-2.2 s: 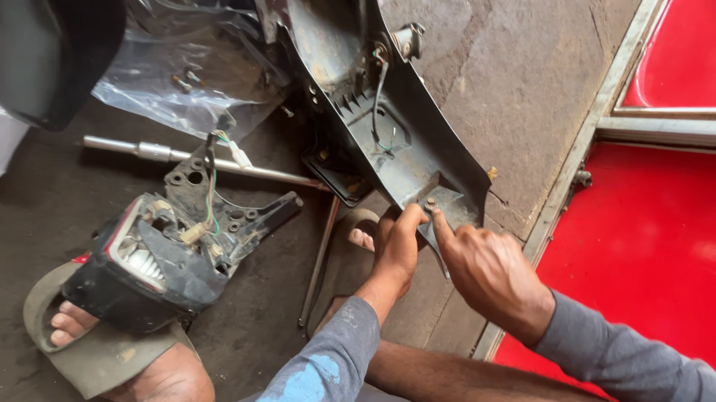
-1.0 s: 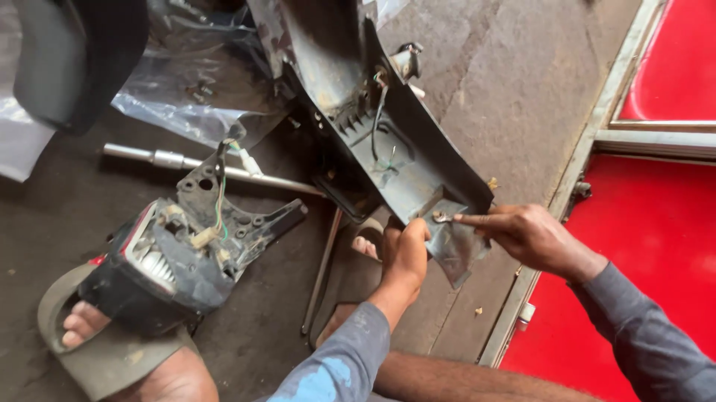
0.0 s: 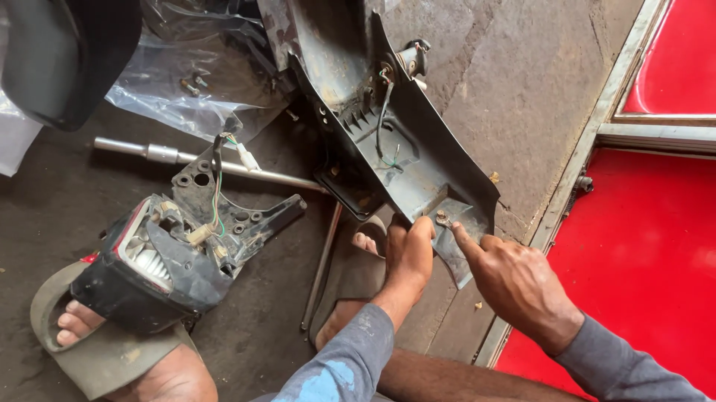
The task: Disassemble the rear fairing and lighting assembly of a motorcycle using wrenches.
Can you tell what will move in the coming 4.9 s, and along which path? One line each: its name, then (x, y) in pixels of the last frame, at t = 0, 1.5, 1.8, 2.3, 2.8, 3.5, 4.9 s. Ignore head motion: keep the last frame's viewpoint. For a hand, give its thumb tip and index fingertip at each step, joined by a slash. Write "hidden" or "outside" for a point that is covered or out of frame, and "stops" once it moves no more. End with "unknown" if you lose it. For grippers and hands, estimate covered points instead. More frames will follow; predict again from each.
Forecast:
small steel combination wrench: (460, 231) (467, 231) (460, 231) (466, 222) (469, 208) (455, 231) (471, 216)
right hand: (487, 254)/(458, 216) (490, 249)/(463, 218) (484, 252)/(460, 220) (489, 233)/(459, 211) (500, 226)/(469, 210) (483, 262)/(453, 220) (508, 229)/(469, 213)

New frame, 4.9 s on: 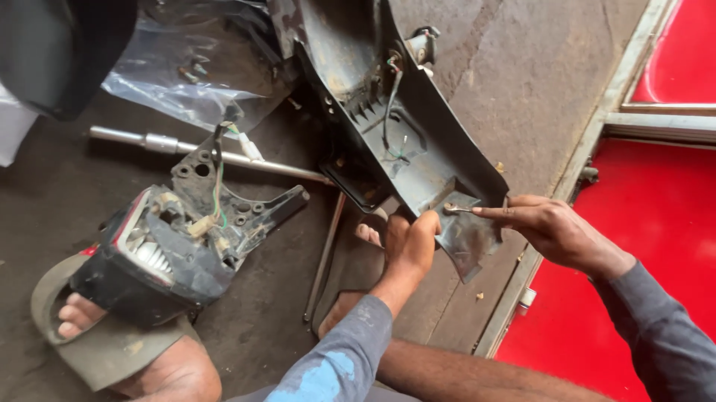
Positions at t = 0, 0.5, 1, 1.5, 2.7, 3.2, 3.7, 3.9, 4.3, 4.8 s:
small steel combination wrench: (477, 211) (492, 215) (462, 229) (456, 229) (471, 232) (466, 232) (470, 230) stops
right hand: (513, 225)/(475, 207) (521, 240)/(487, 206) (489, 261)/(461, 218) (478, 263)/(459, 220) (515, 266)/(474, 230) (500, 269)/(467, 229) (501, 269)/(470, 225) (497, 269)/(471, 227) (498, 267)/(472, 227) (501, 258)/(474, 225)

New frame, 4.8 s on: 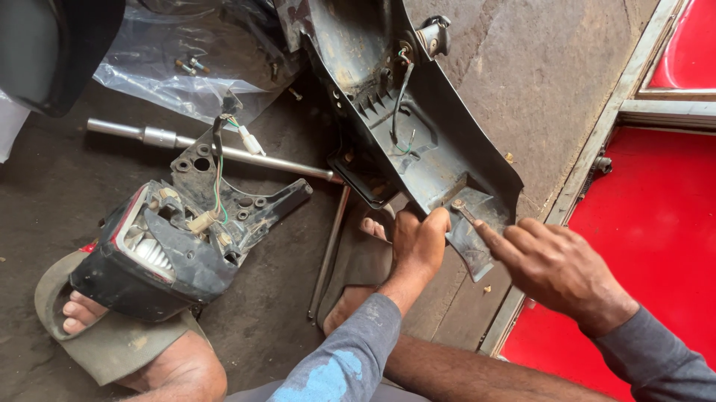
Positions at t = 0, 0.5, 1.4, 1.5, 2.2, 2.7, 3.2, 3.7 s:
small steel combination wrench: (478, 224) (493, 206) (472, 226) (472, 227) (488, 205) (512, 188) (469, 226) (468, 224)
left hand: (444, 215)/(441, 230) (440, 216)/(429, 231) (442, 214)/(440, 231) (443, 215)/(440, 233) (437, 210)/(428, 227) (439, 211)/(427, 224) (438, 212)/(438, 226) (440, 214)/(438, 230)
right hand: (507, 250)/(477, 218) (528, 220)/(498, 200) (511, 263)/(477, 222) (509, 263)/(476, 221) (519, 222)/(492, 189) (539, 200)/(520, 185) (503, 259)/(470, 223) (496, 256)/(470, 222)

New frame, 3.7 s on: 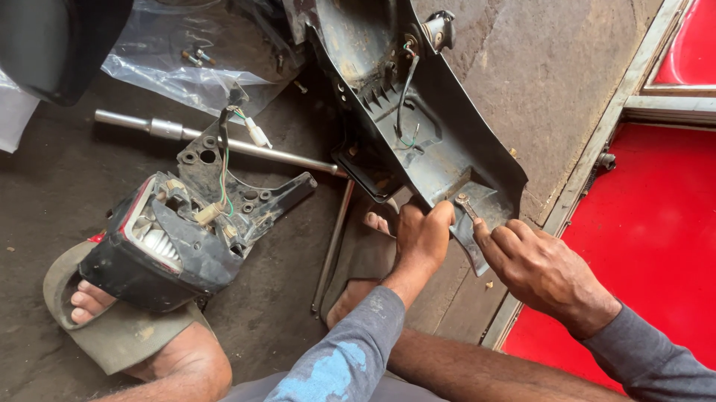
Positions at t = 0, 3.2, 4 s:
small steel combination wrench: (477, 220) hidden (490, 233)
black plastic rear fender: (399, 92) (391, 108) (397, 92)
small rusty hex nut: (461, 198) hidden (471, 208)
left hand: (448, 209)/(446, 226) (414, 190)/(399, 177) (447, 220)/(443, 233)
right hand: (504, 252)/(478, 218) (513, 242)/(504, 222) (506, 276)/(493, 246)

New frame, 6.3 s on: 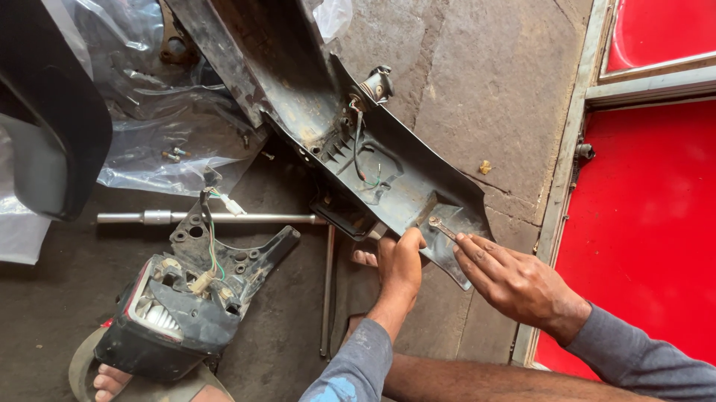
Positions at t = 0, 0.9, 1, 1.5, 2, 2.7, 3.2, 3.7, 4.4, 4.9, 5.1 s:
small steel combination wrench: (452, 236) (465, 218) (469, 226) (452, 231) (443, 233) (456, 211) (432, 179) (507, 227) (492, 201) hidden hidden
black plastic rear fender: (349, 137) (348, 136) (347, 138) (346, 136) (345, 133) (342, 134) (334, 130) stops
small rusty hex nut: (433, 221) (433, 218) (430, 220) (429, 218) (425, 216) (423, 214) (416, 215) (416, 215) (413, 212) stops
left hand: (418, 236)/(424, 245) (416, 234)/(417, 249) (416, 235)/(419, 245) (414, 233)/(417, 247) (414, 230)/(411, 240) (410, 229)/(413, 245) (405, 224)/(408, 236) (403, 218)/(412, 215) (404, 221)/(414, 208) stops
right hand: (479, 272)/(461, 248) (511, 228)/(483, 212) (502, 243)/(486, 225) (490, 264)/(463, 240) (470, 269)/(451, 244) (490, 219)/(478, 209) (458, 176)/(452, 170) (455, 192)/(449, 207) (419, 211)/(418, 207) (411, 210)/(420, 202) (415, 209)/(410, 207)

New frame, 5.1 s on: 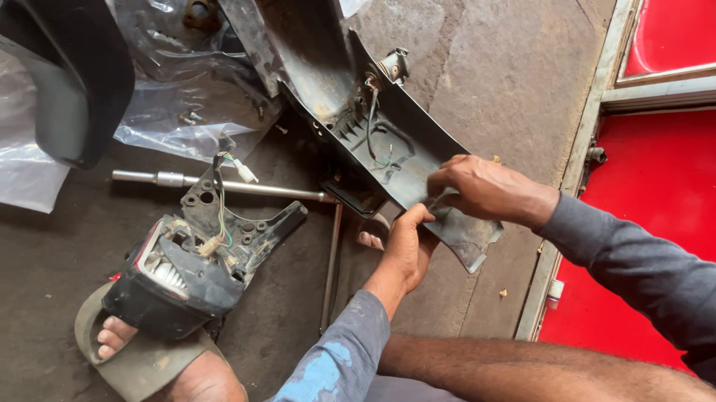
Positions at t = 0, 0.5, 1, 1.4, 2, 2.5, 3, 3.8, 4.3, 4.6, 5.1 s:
small steel combination wrench: hidden hidden hidden (514, 170) (497, 164) (480, 195) (463, 228) (476, 216) (475, 197) (496, 200) (463, 223)
small rusty hex nut: (437, 201) (438, 201) hidden hidden hidden (443, 201) (443, 201) (452, 205) (447, 202) stops
left hand: (429, 213)/(437, 203) (430, 212)/(439, 206) (429, 212)/(438, 204) (429, 213)/(438, 204) (426, 211)/(437, 200) (430, 216)/(436, 211) (430, 214)/(439, 214) (437, 219)/(441, 223) (433, 219)/(435, 224) stops
right hand: (441, 202)/(436, 200) (445, 203)/(431, 199) (449, 205)/(440, 200) (447, 206)/(435, 202) (441, 201)/(443, 196) (484, 182)/(464, 170) (492, 264)/(469, 230) (512, 240)/(474, 214) (518, 198)/(482, 186) (529, 216)/(519, 200) (496, 253)/(467, 223)

